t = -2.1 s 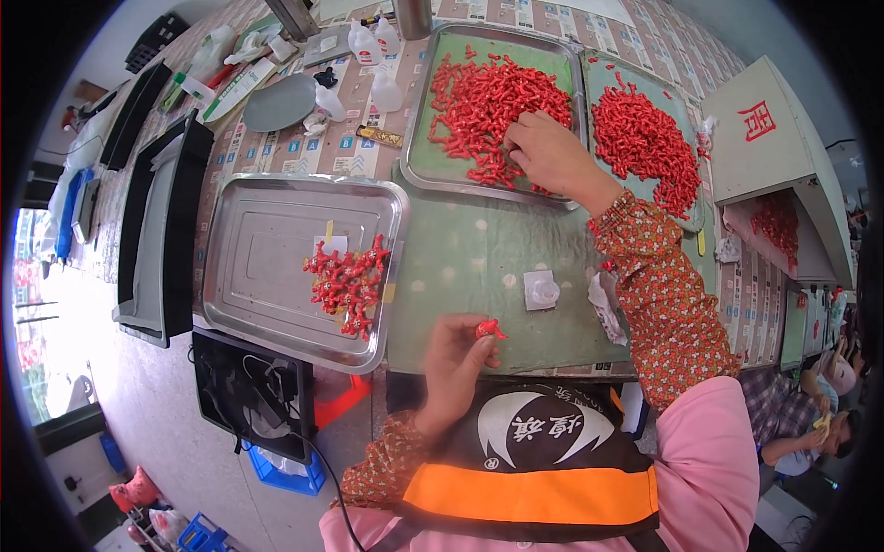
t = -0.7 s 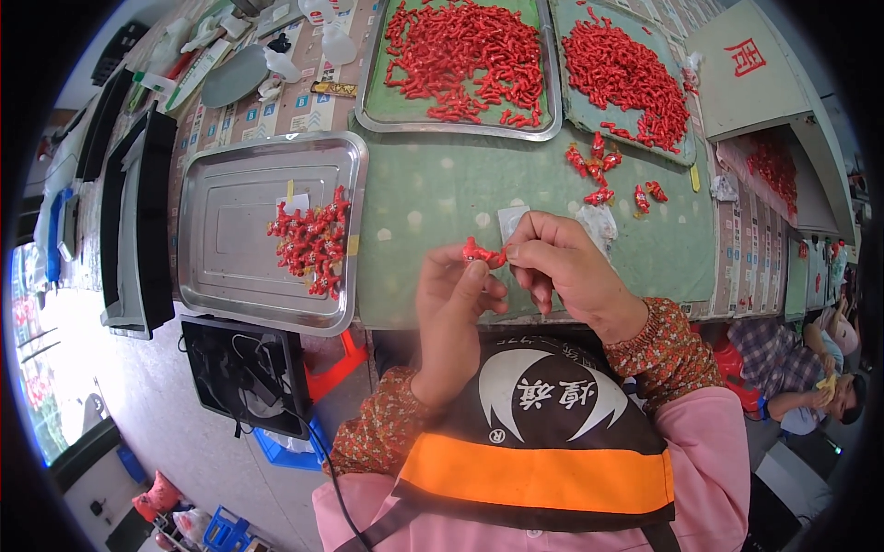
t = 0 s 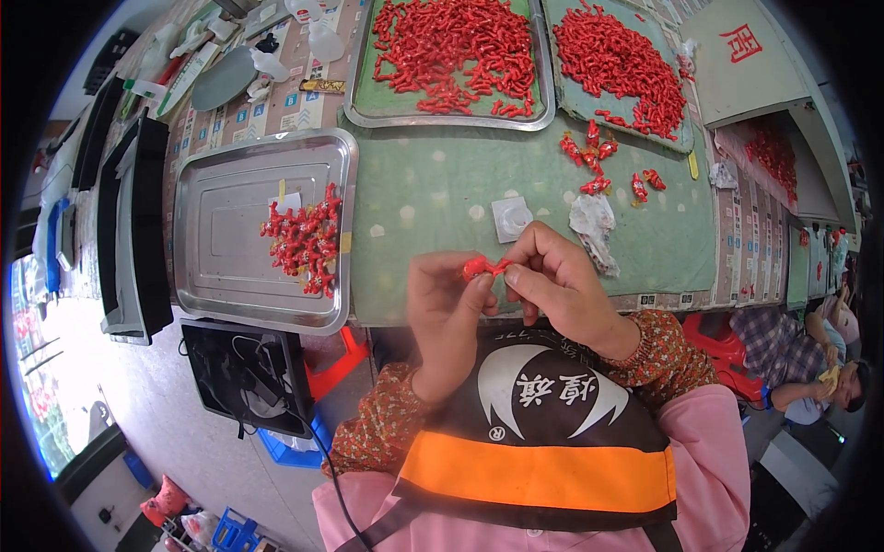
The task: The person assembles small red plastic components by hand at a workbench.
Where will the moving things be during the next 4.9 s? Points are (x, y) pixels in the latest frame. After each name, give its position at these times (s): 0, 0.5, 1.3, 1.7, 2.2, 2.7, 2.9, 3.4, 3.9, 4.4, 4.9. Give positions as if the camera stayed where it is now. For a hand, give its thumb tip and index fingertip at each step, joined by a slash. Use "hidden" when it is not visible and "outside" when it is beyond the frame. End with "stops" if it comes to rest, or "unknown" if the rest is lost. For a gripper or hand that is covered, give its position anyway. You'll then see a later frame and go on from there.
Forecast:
red and gold toy figure body: (477, 266) (491, 283) (492, 276) (492, 277) (480, 282) (484, 275) (486, 281) (486, 285) (484, 289) (487, 291) (490, 297)
small red plastic limb: (503, 265) (514, 282) (551, 230) (533, 223) (531, 224) (543, 226) (535, 241) (514, 269) (503, 284) (503, 286) (506, 293)
left hand: (485, 278)/(465, 260) (491, 291)/(478, 273) (495, 291)/(494, 262) (484, 289)/(488, 259) (482, 291)/(479, 269) (475, 277)/(489, 258) (480, 280)/(490, 260) (482, 287)/(494, 269) (481, 291)/(493, 269) (482, 293)/(493, 278) (484, 296)/(499, 288)
right hand: (510, 273)/(513, 274) (521, 290)/(518, 285) (559, 237)/(563, 228) (545, 230)/(546, 223) (544, 234)/(541, 228) (554, 224)/(558, 228) (545, 239)/(550, 242) (530, 269)/(534, 263) (518, 285)/(523, 276) (518, 289)/(522, 280) (519, 293)/(524, 287)

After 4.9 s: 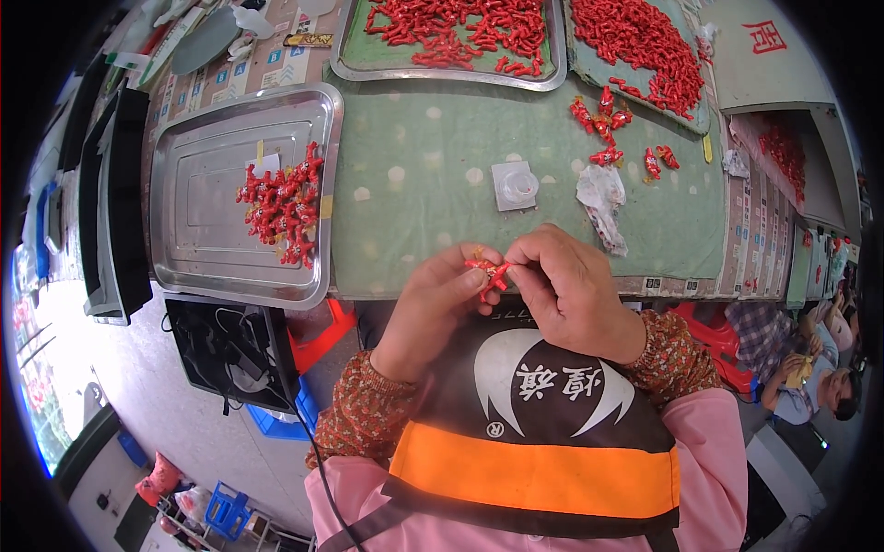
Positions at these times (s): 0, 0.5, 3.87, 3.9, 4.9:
red and gold toy figure body: (486, 270) (488, 274) (486, 272) (486, 271) (478, 245)
small red plastic limb: (504, 268) (505, 272) (501, 271) (502, 270) (494, 250)
left hand: (479, 269)/(495, 261) (485, 274)/(497, 264) (482, 273)/(495, 261) (482, 272)/(494, 259) (446, 242)/(486, 247)
right hand: (518, 268)/(525, 262) (522, 272)/(527, 268) (518, 269)/(519, 264) (517, 268)/(518, 262) (512, 255)/(511, 248)

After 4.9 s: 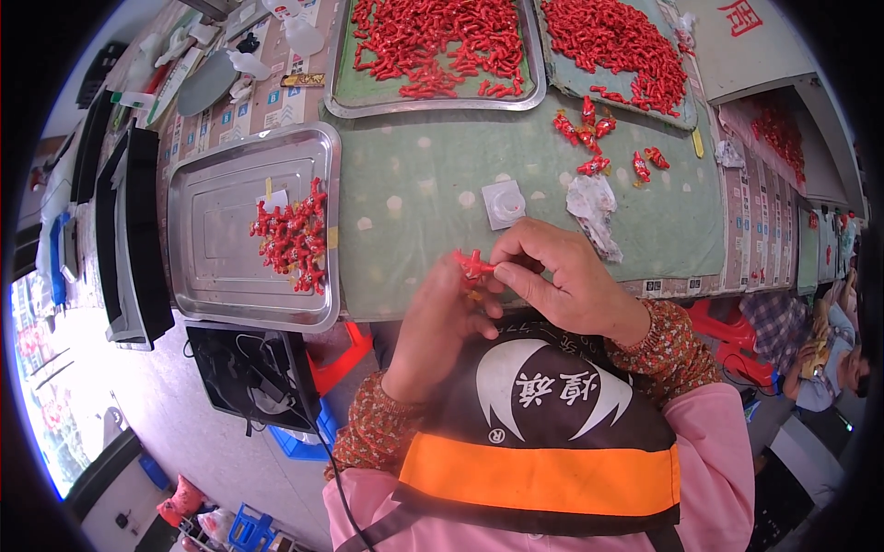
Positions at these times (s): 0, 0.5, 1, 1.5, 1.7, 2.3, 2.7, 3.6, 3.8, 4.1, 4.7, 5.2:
red and gold toy figure body: (471, 265) (470, 269) (474, 274) (394, 253) (292, 232) (280, 187) (287, 182) stops
small red plastic limb: (489, 268) (489, 273) (493, 277) (422, 250) (317, 227) (298, 187) hidden hidden hidden hidden hidden hidden
red and gold toy figure body: (565, 127) (565, 127) (565, 127) (565, 127) (565, 127) (565, 127) (566, 126) (493, 263) (457, 247) (444, 244) (448, 240) (452, 240)
left hand: (443, 264)/(483, 265) (463, 282)/(479, 271) (469, 283)/(479, 282) (402, 265)/(398, 252) (306, 246)/(299, 240) (285, 200)/(268, 189) (271, 210)/(257, 195) (488, 273)/(490, 260) (447, 258)/(461, 249) (435, 252)/(443, 235) (440, 253)/(446, 236) (443, 252)/(448, 238)
right hand: (505, 271)/(504, 265) (505, 280)/(507, 269) (506, 283)/(512, 276) (523, 265)/(520, 247) (546, 240)/(544, 225) (610, 183)/(614, 176) (577, 139)/(583, 127) (549, 236)/(537, 218) (605, 84)/(604, 76) (592, 70)/(595, 69) (588, 66)/(587, 57) (579, 70)/(579, 63)

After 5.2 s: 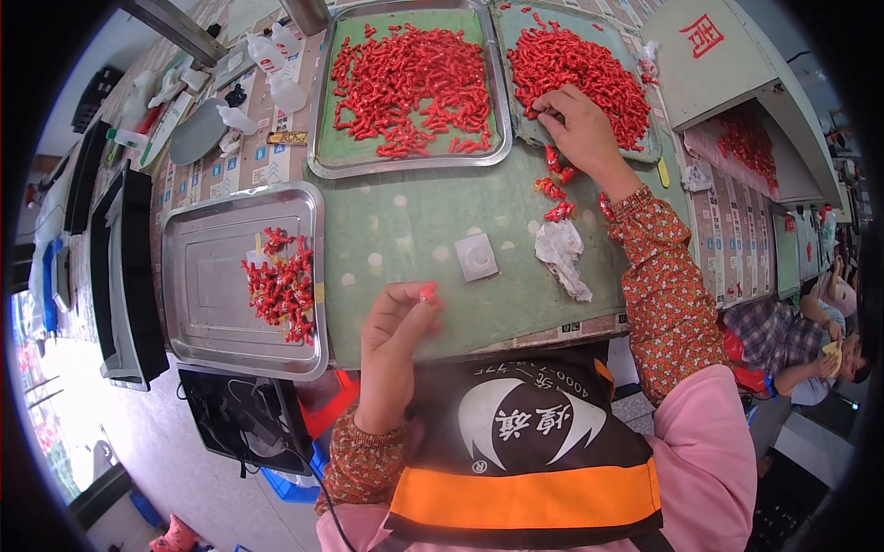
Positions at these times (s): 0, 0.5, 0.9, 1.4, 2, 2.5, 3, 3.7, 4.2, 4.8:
red and gold toy figure body: (428, 293) (426, 291) (422, 289) (419, 290) (428, 294) (445, 306) (447, 309) (454, 314) (446, 312) (437, 312)
small red plastic limb: hidden hidden hidden hidden (517, 225) (475, 304) (474, 315) (483, 307) (492, 255) (488, 259)
left hand: (421, 304)/(425, 290) (420, 303)/(424, 290) (416, 302)/(422, 289) (413, 301)/(420, 287) (432, 306)/(428, 290) (458, 316)/(445, 296) (462, 319)/(443, 299) (465, 323)/(449, 307) (443, 321)/(445, 304) (439, 323)/(442, 303)
right hand: (544, 116)/(544, 108) (553, 108)/(552, 102) (534, 111)/(530, 101) (540, 118)/(538, 107) (528, 236)/(536, 222) (493, 311)/(494, 312) (483, 331)/(485, 320) (495, 312)/(492, 308) (509, 254)/(510, 248) (507, 256)/(503, 251)

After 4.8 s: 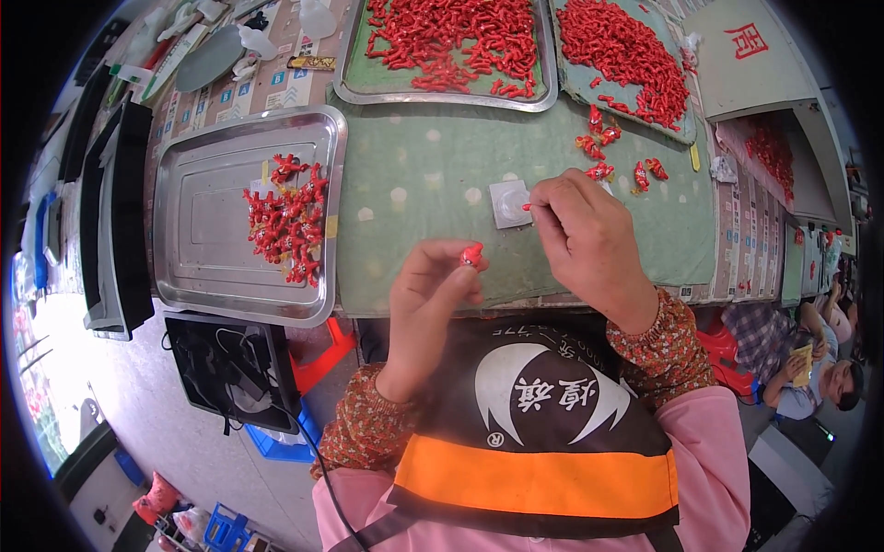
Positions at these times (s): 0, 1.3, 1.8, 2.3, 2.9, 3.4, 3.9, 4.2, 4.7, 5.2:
red and gold toy figure body: (471, 255) (468, 274) (474, 284) (487, 297) stops
small red plastic limb: (526, 207) (493, 274) (490, 281) hidden hidden hidden hidden hidden hidden hidden
left hand: (466, 271)/(470, 250) (473, 283)/(456, 266) (480, 291)/(458, 276) (477, 293)/(481, 287) stops
right hand: (546, 207)/(545, 200) (509, 269)/(508, 273) (502, 277)/(503, 282) (501, 290)/(509, 291) stops

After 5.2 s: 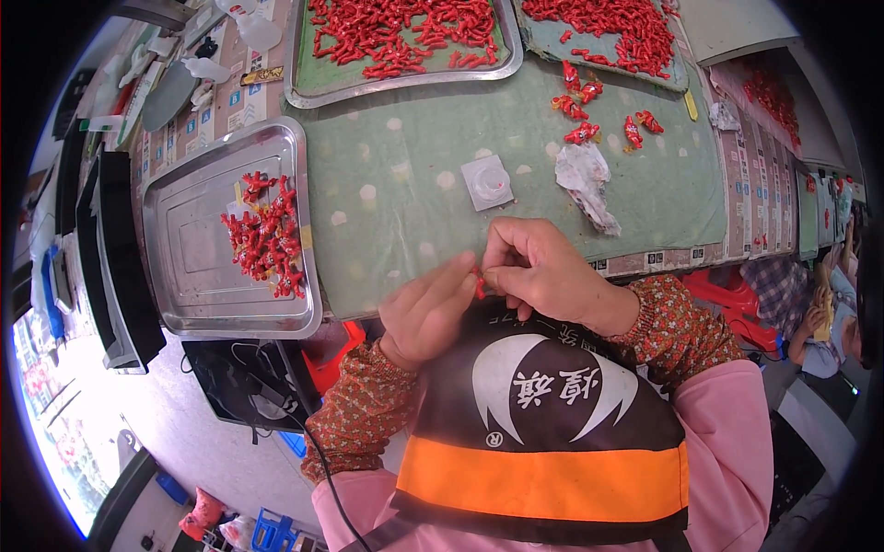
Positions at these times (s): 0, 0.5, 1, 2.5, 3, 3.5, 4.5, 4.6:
red and gold toy figure body: (479, 286) (472, 277) (464, 263) (467, 267) (416, 234) (419, 235) (461, 252) (466, 255)
small red plastic limb: hidden hidden (480, 259) (482, 267) (432, 246) (435, 247) (469, 263) (473, 265)
left hand: (468, 283)/(467, 279) (469, 277)/(461, 267) (462, 276)/(454, 262) (464, 280)/(457, 267) (411, 247)/(410, 222) (412, 243)/(406, 223) (454, 256)/(454, 237) (460, 256)/(462, 239)

